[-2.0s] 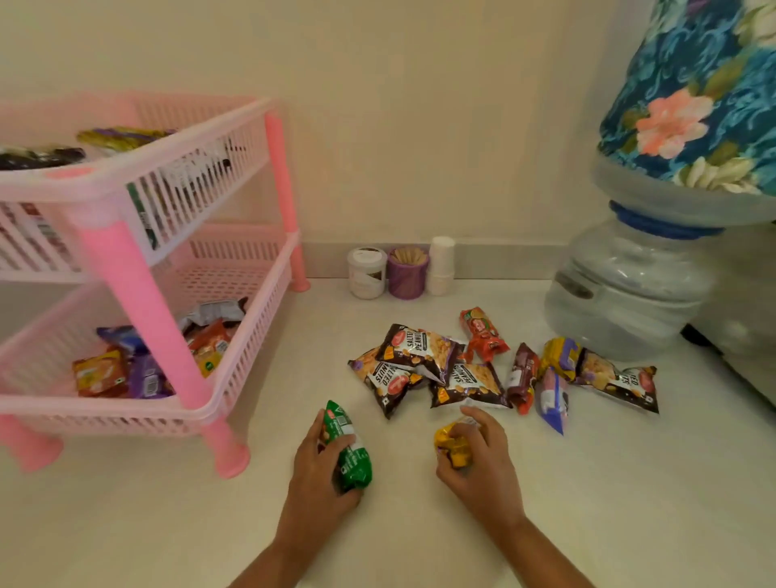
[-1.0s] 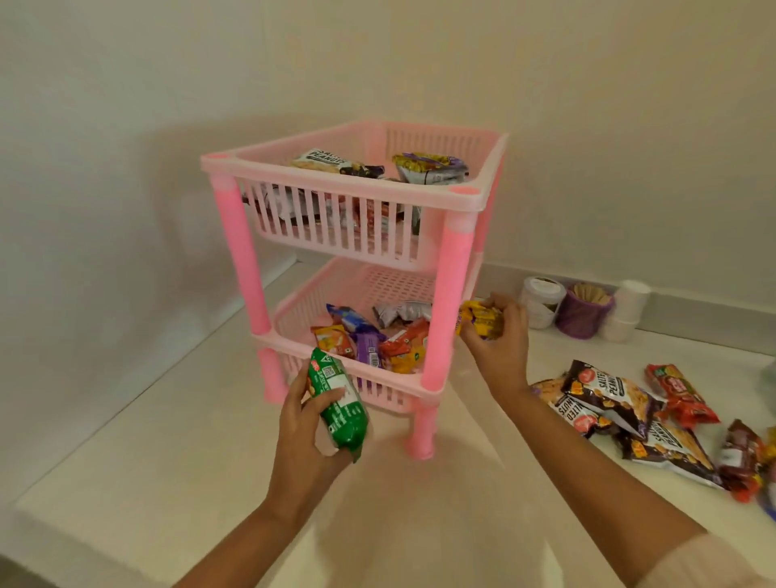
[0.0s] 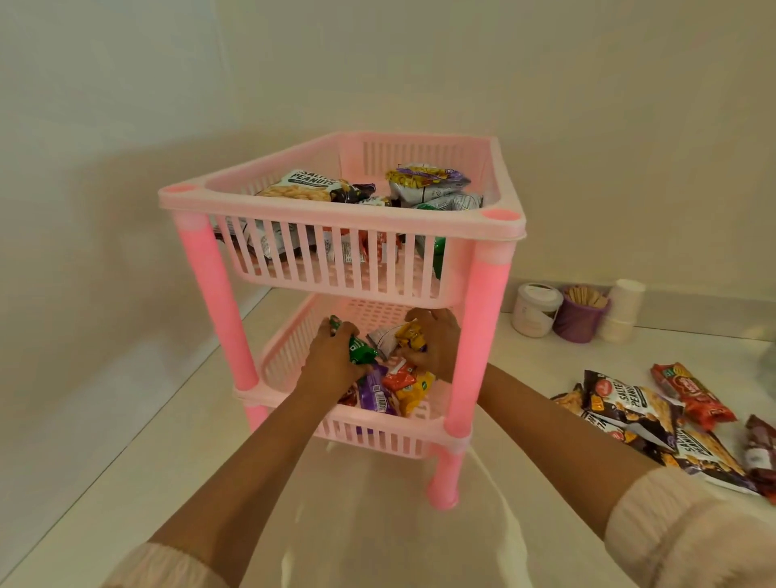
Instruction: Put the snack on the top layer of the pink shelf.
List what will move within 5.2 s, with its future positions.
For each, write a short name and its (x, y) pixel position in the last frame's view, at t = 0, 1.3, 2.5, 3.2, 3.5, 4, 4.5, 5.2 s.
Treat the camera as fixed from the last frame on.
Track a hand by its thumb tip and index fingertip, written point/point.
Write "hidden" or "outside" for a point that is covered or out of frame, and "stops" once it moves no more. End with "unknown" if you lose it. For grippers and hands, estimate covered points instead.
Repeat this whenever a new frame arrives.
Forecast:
green biscuit packet: (356, 347) (330, 358) stops
yellow snack packet: (411, 336) hidden hidden hidden hidden hidden hidden (483, 360)
yellow and purple snack packet: outside outside outside outside outside outside outside (534, 464)
salted peanuts packet: outside outside outside outside outside outside outside (558, 368)
left hand: (369, 367)/(356, 333) (351, 349)/(343, 338) outside outside outside outside outside (565, 505)/(564, 444)
right hand: (397, 352)/(408, 316) (415, 336)/(420, 321) outside outside outside outside outside (575, 384)/(560, 359)

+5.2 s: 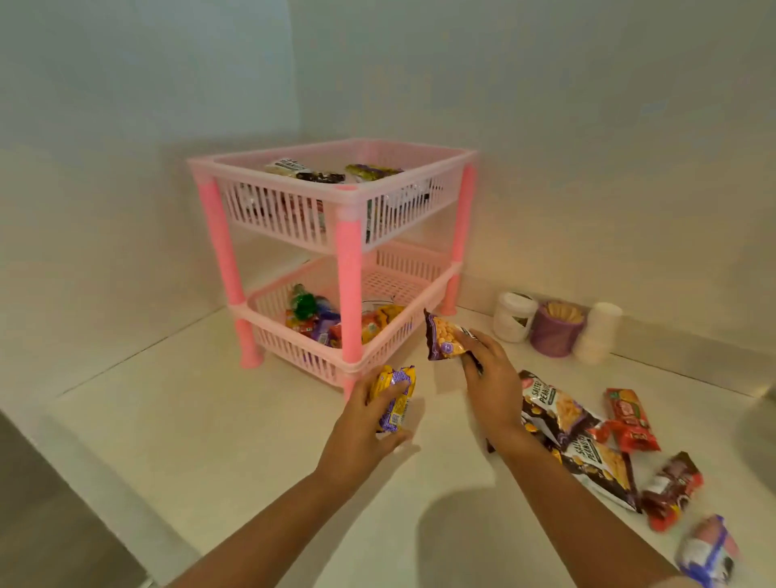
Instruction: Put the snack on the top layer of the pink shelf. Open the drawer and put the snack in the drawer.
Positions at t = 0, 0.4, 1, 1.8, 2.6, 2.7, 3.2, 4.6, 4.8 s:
yellow and purple snack packet: (393, 395) (304, 365) (314, 301) (317, 311) stops
salted peanuts packet: (451, 338) (388, 303) (349, 305) (371, 301) stops
left hand: (404, 429)/(405, 377) (318, 393)/(308, 343) (324, 318)/(316, 288) (324, 342)/(328, 322) outside outside outside outside unknown
right hand: (459, 353)/(452, 330) (391, 314)/(381, 293) (371, 305)/(365, 305) (354, 337)/(365, 314) outside outside outside unknown

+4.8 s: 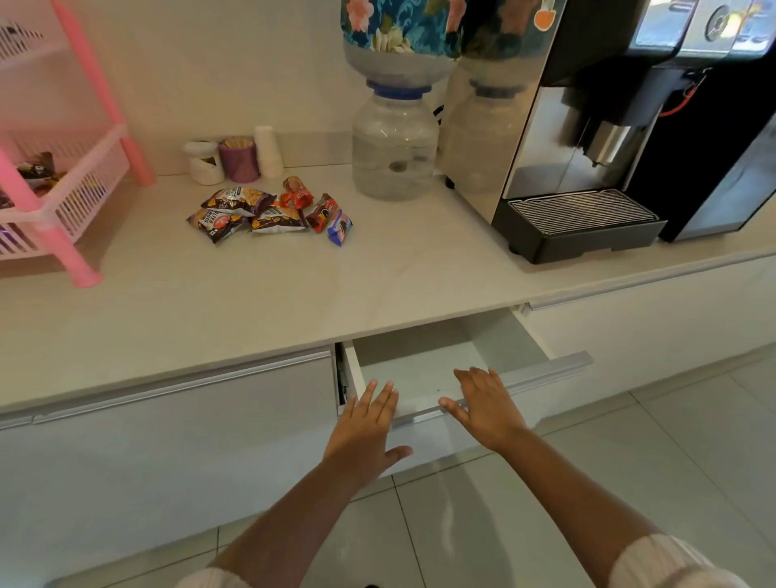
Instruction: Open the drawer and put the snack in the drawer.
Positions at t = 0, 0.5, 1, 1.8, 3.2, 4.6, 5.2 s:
white drawer: (475, 398) (492, 433) (485, 429) stops
salted peanuts packet: (215, 223) (215, 223) (215, 223) (215, 223) (223, 223) (392, 321) (426, 395)
purple biscuit packet: (339, 228) (339, 228) (339, 228) (339, 228) (334, 221) (426, 322) (469, 394)
left hand: (413, 447)/(398, 387) (434, 537)/(412, 475) (442, 542)/(425, 456) (301, 345)/(277, 316) (228, 230)/(205, 209) (378, 338)/(376, 317) (413, 385)/(426, 387)
right hand: (446, 400)/(458, 370) (472, 466)/(480, 418) (476, 473)/(484, 421) (343, 329)/(354, 298) (321, 234)/(326, 218) (441, 314)/(429, 311) (472, 385)/(465, 384)

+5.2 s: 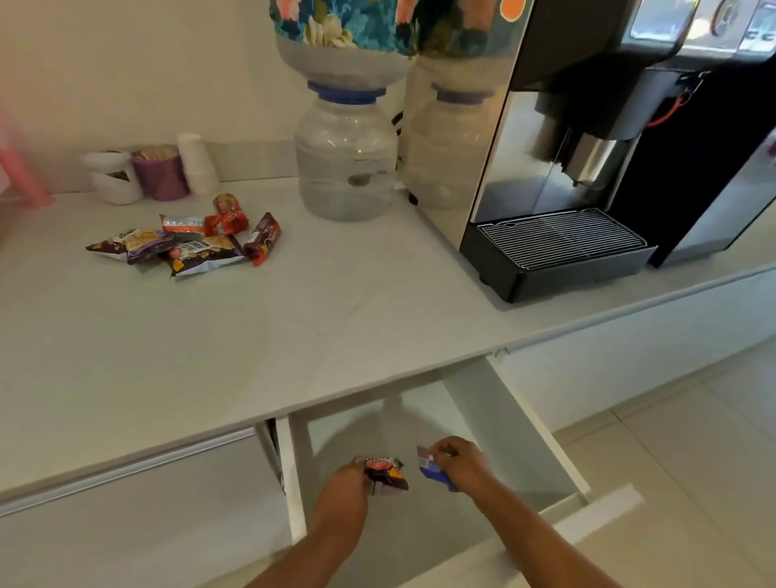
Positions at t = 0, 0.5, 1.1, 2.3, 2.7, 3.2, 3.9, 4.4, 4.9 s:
purple biscuit packet: (435, 469) (414, 452) hidden hidden hidden hidden hidden (412, 487) (412, 487)
salted peanuts packet: (204, 253) (204, 253) (204, 253) (204, 253) (204, 253) (213, 253) (227, 307) (256, 348) (391, 459)
brown and red biscuit packet: (262, 238) (262, 238) (262, 238) (262, 238) (262, 238) (259, 238) (269, 287) (317, 336) (434, 436)
left hand: (363, 468)/(381, 464) (352, 478)/(364, 469) (373, 488)/(357, 451) (187, 307)/(162, 272) (195, 274)/(177, 233) (204, 272)/(193, 243) (224, 327)/(205, 301) (260, 370)/(238, 346) (391, 465)/(370, 435)
right hand: (438, 458)/(430, 459) (406, 456)/(403, 457) (381, 492)/(391, 469) (246, 291)/(248, 260) (247, 264)/(247, 227) (254, 262)/(254, 242) (269, 312)/(267, 300) (333, 356)/(330, 344) (449, 438)/(454, 430)

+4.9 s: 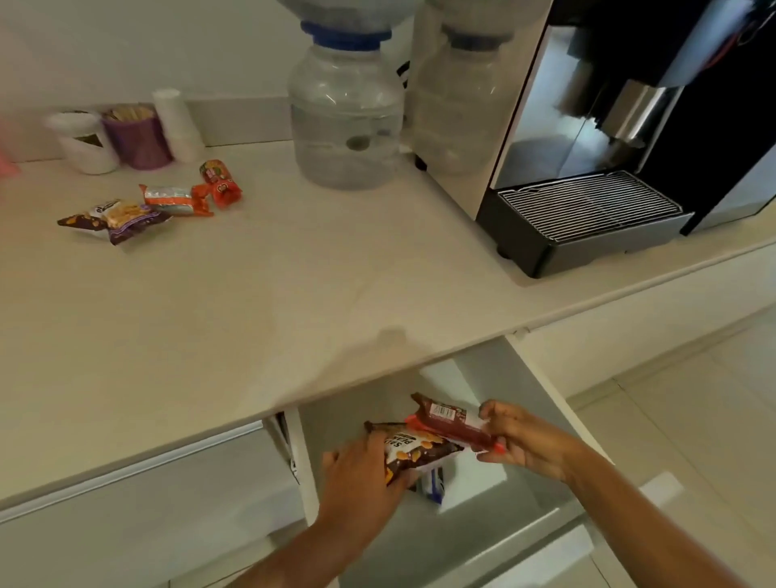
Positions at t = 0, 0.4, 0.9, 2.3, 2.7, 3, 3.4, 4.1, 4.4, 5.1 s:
salted peanuts packet: (410, 449) (366, 424) (362, 435) hidden hidden hidden hidden hidden (353, 443) (353, 443)
brown and red biscuit packet: (455, 423) (435, 424) (418, 415) hidden hidden hidden hidden hidden hidden hidden
salted peanuts packet: (115, 219) (115, 219) (115, 219) (115, 219) (115, 219) (129, 215) (136, 222) (147, 265) (195, 300) (335, 396)
red biscuit packet: (219, 182) (219, 182) (219, 182) (219, 182) (219, 182) (219, 182) (222, 183) (245, 225) (260, 259) (360, 347)
left hand: (412, 456)/(387, 424) (372, 433)/(342, 427) (385, 447)/(351, 429) (133, 305)/(83, 280) (131, 246)/(63, 205) (137, 231)/(102, 183) (144, 234)/(125, 198) (152, 283)/(133, 250) (196, 318)/(182, 284) (348, 444)/(341, 375)
right hand: (473, 426)/(478, 417) (444, 422)/(445, 416) (415, 448)/(404, 425) (248, 283)/(255, 263) (215, 225)/(227, 191) (205, 212)/(209, 174) (207, 211)/(211, 186) (233, 261)/(244, 231) (258, 292)/(264, 266) (386, 392)/(387, 369)

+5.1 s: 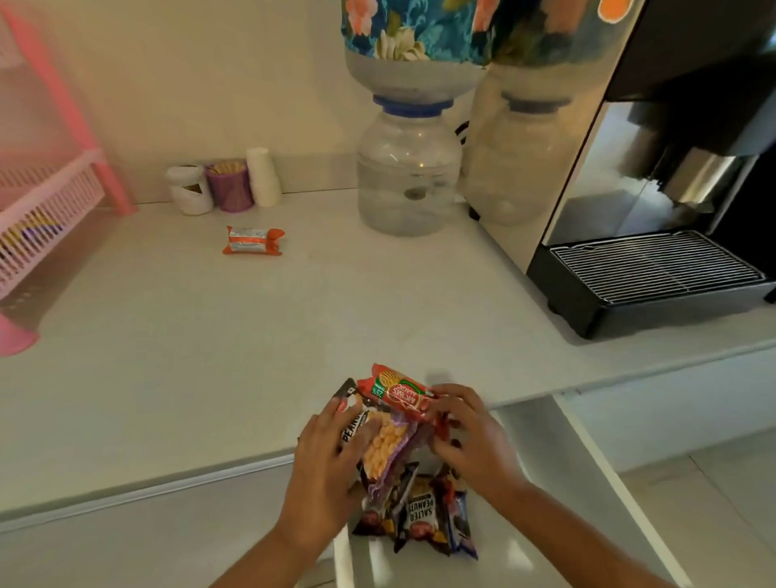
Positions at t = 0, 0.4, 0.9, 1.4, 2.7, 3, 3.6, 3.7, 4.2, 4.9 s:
salted peanuts packet: (373, 439) (448, 568) (417, 582) (420, 559) hidden hidden hidden hidden hidden hidden
red biscuit packet: (401, 393) (475, 498) (500, 516) (493, 481) hidden hidden hidden hidden hidden hidden
orange and silver biscuit packet: (252, 241) (252, 241) (252, 241) (252, 241) (252, 241) (252, 241) (252, 241) (249, 241) (246, 241) (237, 242)
left hand: (382, 489)/(381, 419) outside/(457, 532) (421, 587)/(409, 551) (424, 578)/(417, 527) (249, 364)/(228, 333) (255, 327)/(234, 301) (255, 288)/(242, 266) stops
right hand: (424, 443)/(426, 419) (490, 534)/(499, 511) (502, 516)/(507, 498) (495, 527)/(490, 494) (296, 371)/(305, 324) (265, 317)/(274, 282) (250, 261)/(266, 220) (249, 260)/(267, 218) (270, 247)/(279, 253) (250, 264)/(256, 261)

